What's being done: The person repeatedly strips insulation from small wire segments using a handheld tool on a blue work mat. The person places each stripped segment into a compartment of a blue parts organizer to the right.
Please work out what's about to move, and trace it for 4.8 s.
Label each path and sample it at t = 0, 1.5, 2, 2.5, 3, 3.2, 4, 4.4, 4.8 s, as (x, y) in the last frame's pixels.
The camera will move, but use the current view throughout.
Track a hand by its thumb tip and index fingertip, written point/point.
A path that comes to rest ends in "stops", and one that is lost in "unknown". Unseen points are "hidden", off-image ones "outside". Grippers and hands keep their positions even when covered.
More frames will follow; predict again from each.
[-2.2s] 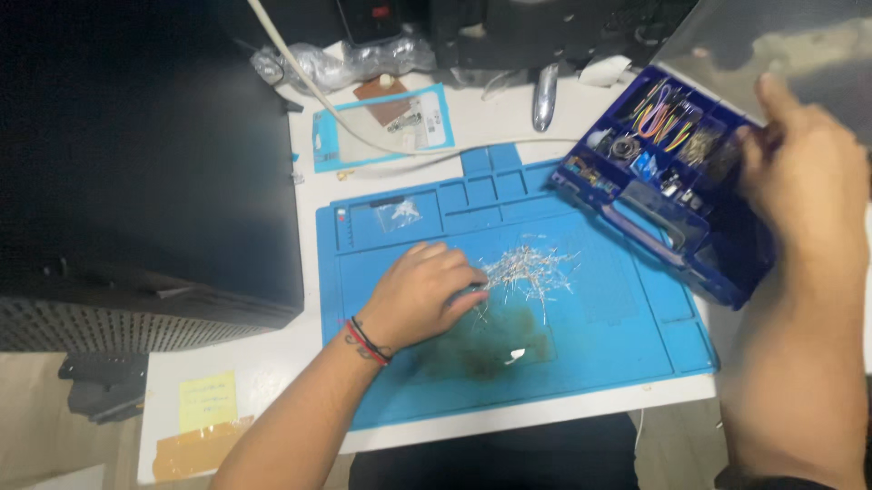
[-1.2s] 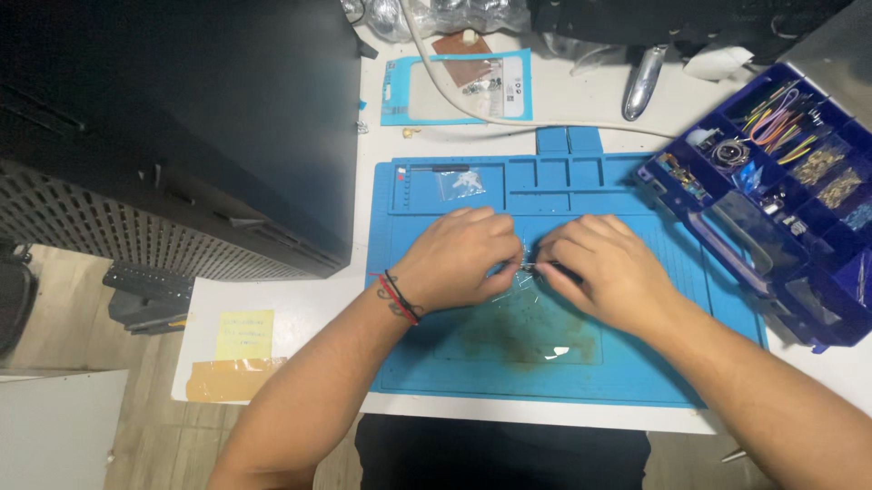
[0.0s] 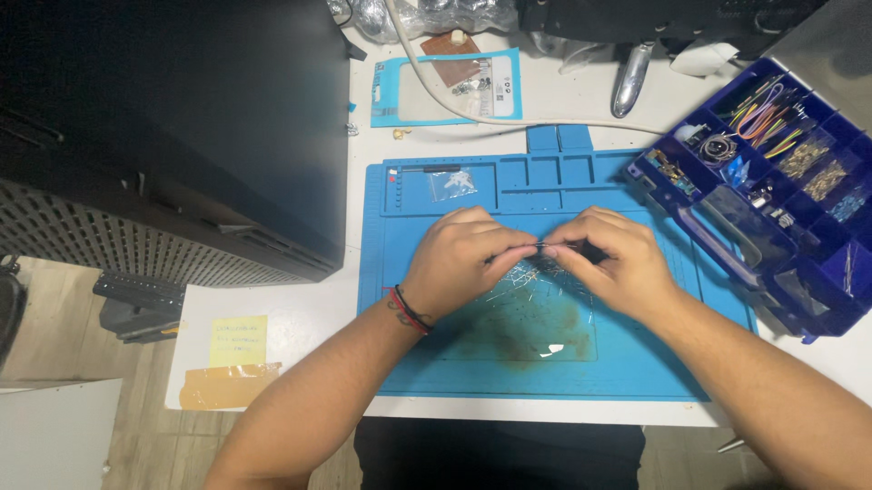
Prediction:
left hand: (528, 249)/(533, 242) (552, 265)/(549, 250) (542, 253)/(545, 250) (543, 256)/(547, 246) (536, 256)/(541, 256) (526, 234)/(530, 229) (496, 214)/(498, 210) (505, 224)/(522, 219) (523, 238)/(523, 230)
right hand: (545, 247)/(547, 246) (554, 254)/(559, 250) (554, 258)/(554, 252) (553, 249)/(558, 247) (549, 244)/(568, 256) (541, 247)/(559, 230) (534, 276)/(541, 257) (536, 262)/(547, 257) (538, 259)/(545, 257)

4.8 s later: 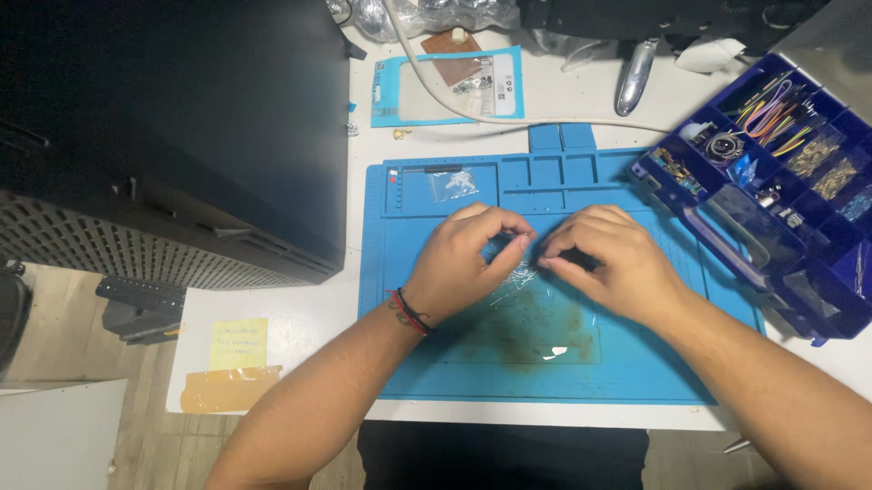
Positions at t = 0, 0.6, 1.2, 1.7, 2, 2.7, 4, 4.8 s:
short thin wire segment: hidden (552, 250) (547, 243) (547, 247) (548, 246) (758, 149) hidden hidden
left hand: (525, 239)/(526, 231) (539, 248)/(545, 242) (535, 245)/(538, 238) (541, 250)/(543, 245) (538, 248)/(540, 244) (541, 255)/(538, 246) (532, 252)/(535, 241) (535, 292)/(548, 276)
right hand: (541, 261)/(548, 259) (548, 247)/(556, 236) (553, 241)/(554, 235) (549, 245)/(550, 241) (552, 243)/(550, 240) (781, 148)/(763, 158) (582, 285)/(581, 252) (593, 277)/(603, 268)

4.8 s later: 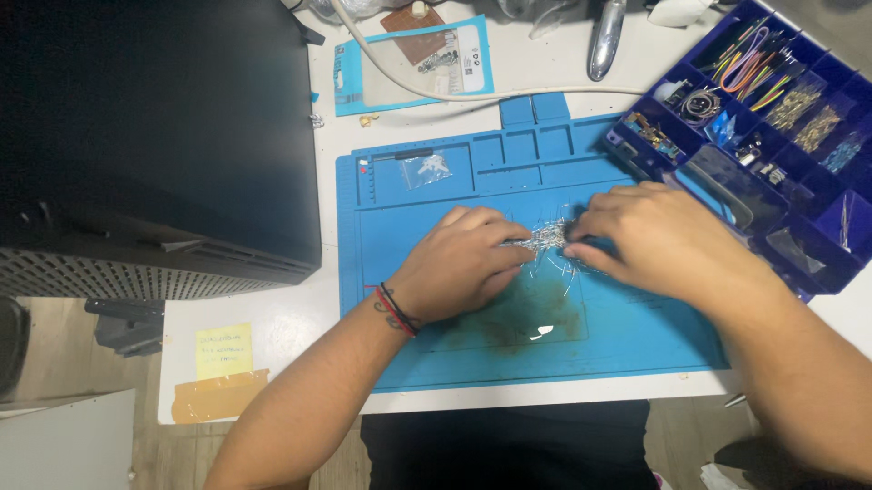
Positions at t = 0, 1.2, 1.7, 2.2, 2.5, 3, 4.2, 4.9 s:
short thin wire segment: hidden hidden hidden (529, 241) (534, 242) (531, 239) (598, 191) (699, 123)
left hand: (515, 273)/(527, 255) (445, 242)/(449, 228) (471, 218)/(475, 208) (523, 245)/(525, 237) (527, 249)/(540, 238) (518, 246)/(528, 235) (523, 246)/(530, 241) (526, 246)/(524, 253)
right hand: (572, 252)/(583, 241) (530, 283)/(513, 227) (530, 285)/(522, 210) (525, 262)/(525, 218) (538, 241)/(537, 235) (539, 239)/(538, 233) (596, 192)/(595, 182) (717, 120)/(729, 118)

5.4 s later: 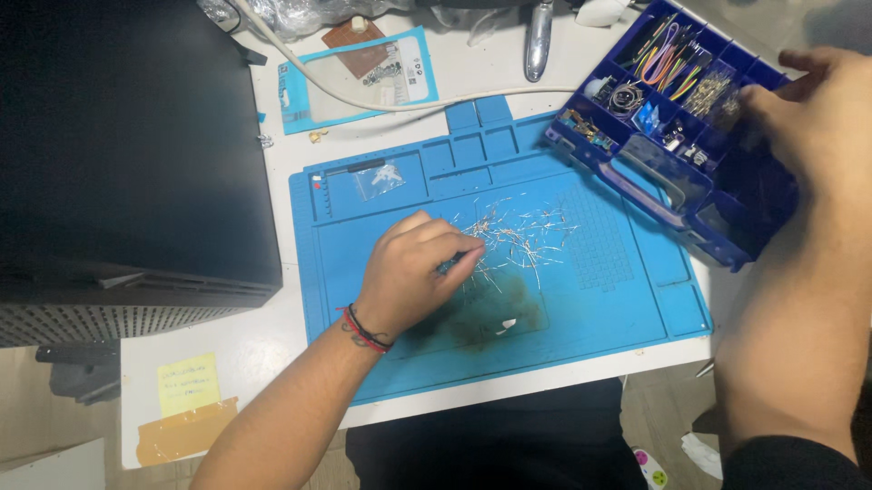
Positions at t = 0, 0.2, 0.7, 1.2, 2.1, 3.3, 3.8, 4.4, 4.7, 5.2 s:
left hand: (481, 247)/(479, 252) (479, 249)/(478, 253) (459, 241)/(439, 260) (456, 251)/(446, 244) (473, 251)/(472, 240) (474, 246)/(470, 242) (477, 250)/(477, 248) (478, 255)/(481, 254) stops
right hand: (743, 92)/(782, 56) (782, 63)/(836, 22) (512, 260)/(508, 230) (490, 254)/(504, 247) (483, 243)/(484, 241) (487, 242)/(490, 239) (487, 246)/(490, 242) (489, 248)/(489, 239) (487, 249)/(491, 249) (482, 246)/(489, 249)

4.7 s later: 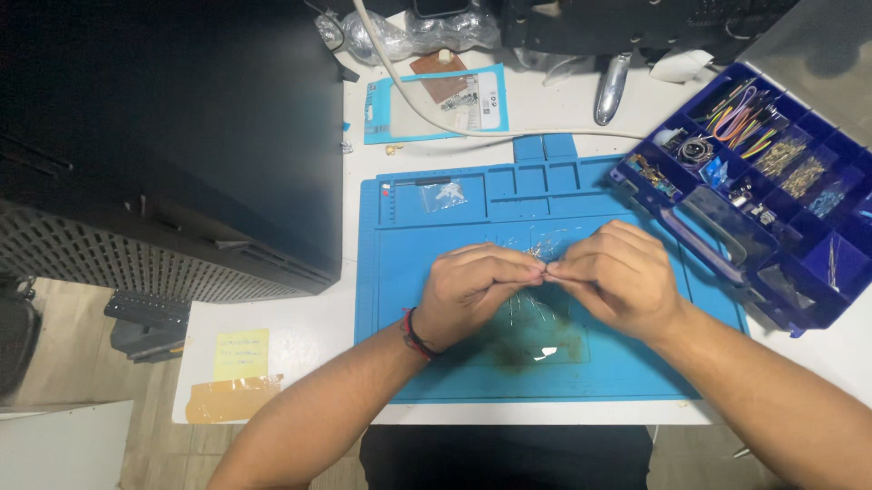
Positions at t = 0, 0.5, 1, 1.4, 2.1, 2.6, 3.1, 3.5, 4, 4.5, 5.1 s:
short thin wire segment: hidden hidden hidden hidden hidden hidden hidden hidden hidden (531, 256) (545, 242)
left hand: (539, 277)/(541, 279) (534, 275)/(540, 276) (538, 279)/(542, 271) (535, 276)/(539, 273) (533, 269)/(534, 265) (526, 256)/(516, 249) (523, 250)/(521, 240) (513, 244)/(513, 232) (502, 271)/(513, 257) (520, 264)/(516, 261) (519, 262)/(511, 263)
right hand: (547, 272)/(550, 272) (543, 268)/(549, 272) (546, 274)/(549, 272) (549, 265)/(555, 268) (549, 262)/(552, 267) (833, 126)/(816, 126) outside (546, 296)/(543, 245) (533, 273)/(540, 268) (536, 259)/(532, 247) (549, 244)/(548, 227)

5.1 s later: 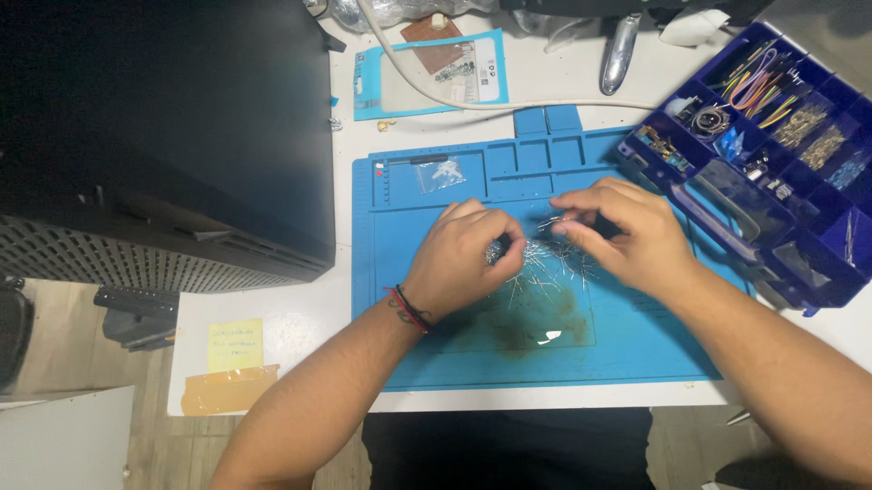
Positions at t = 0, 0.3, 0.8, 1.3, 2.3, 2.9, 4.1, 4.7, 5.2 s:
short thin wire segment: (550, 220) (546, 223) (537, 229) (535, 233) (543, 239) (539, 239) (543, 237) (530, 224) (534, 234)
left hand: (523, 242)/(515, 244) (511, 227)/(509, 225) (526, 235)/(528, 222) (529, 243)/(529, 232) (532, 236)/(533, 235) (534, 241)/(533, 242) (536, 242)/(536, 241) (524, 227)/(525, 222) (524, 233)/(530, 231)
right hand: (555, 222)/(555, 204) (548, 222)/(545, 218) (542, 231)/(541, 229) (541, 229)/(543, 229) (538, 237)/(541, 230) (542, 236)/(543, 239) (546, 237)/(550, 235) (567, 216)/(576, 197) (534, 236)/(534, 235)

